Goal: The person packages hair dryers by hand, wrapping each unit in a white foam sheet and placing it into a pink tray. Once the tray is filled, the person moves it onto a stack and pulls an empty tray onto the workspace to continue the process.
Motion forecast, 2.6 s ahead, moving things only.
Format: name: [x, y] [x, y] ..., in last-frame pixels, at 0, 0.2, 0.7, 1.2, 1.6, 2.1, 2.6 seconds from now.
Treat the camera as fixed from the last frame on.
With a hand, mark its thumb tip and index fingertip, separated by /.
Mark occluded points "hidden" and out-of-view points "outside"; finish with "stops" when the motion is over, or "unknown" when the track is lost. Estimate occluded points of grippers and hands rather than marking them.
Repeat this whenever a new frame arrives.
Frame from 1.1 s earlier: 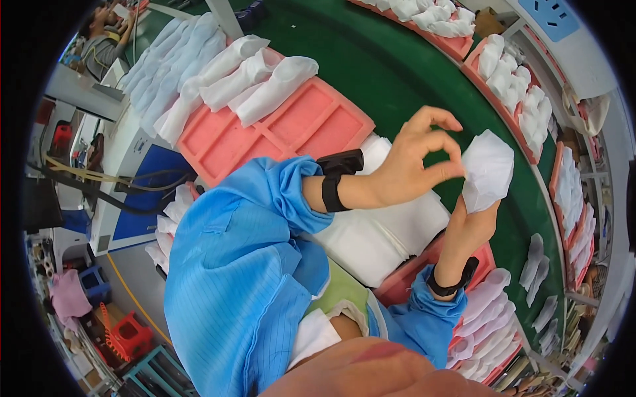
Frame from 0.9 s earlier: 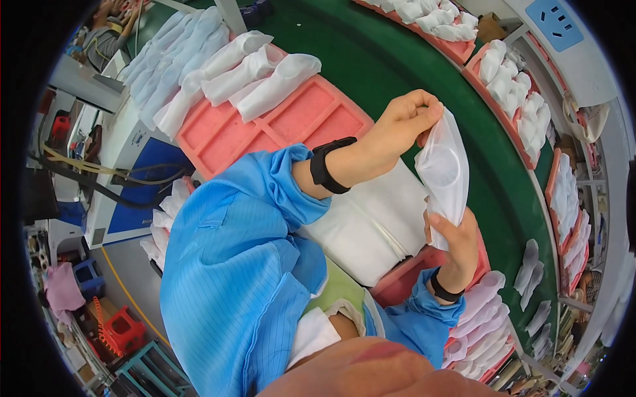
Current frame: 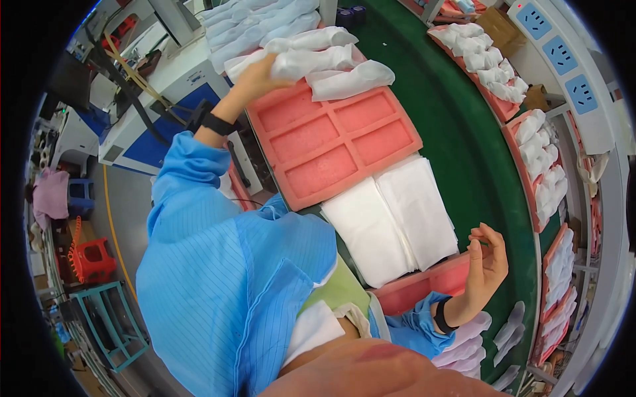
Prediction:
hair dryer wrapped in white foam: [290, 66] [294, 75] [303, 78] [314, 82] [325, 86] stops
dark grey and purple hair dryer: [351, 15] [351, 15] [363, 20] [398, 62] [481, 211] [517, 254] [501, 253]
white foam sheet: [417, 210] [417, 210] [417, 210] [417, 210] [417, 210] [414, 212] [454, 215]
left hand: [295, 85]/[285, 56] [294, 87]/[289, 60] [362, 28]/[357, 17] [400, 63]/[403, 54] [468, 221]/[491, 198] [430, 246]/[434, 238] [475, 206]/[470, 208]
right hand: [474, 240]/[482, 224] [475, 237]/[481, 224] [478, 231]/[481, 222] [474, 226]/[479, 217] [470, 213]/[497, 205] [506, 261]/[521, 251] [486, 266]/[507, 242]

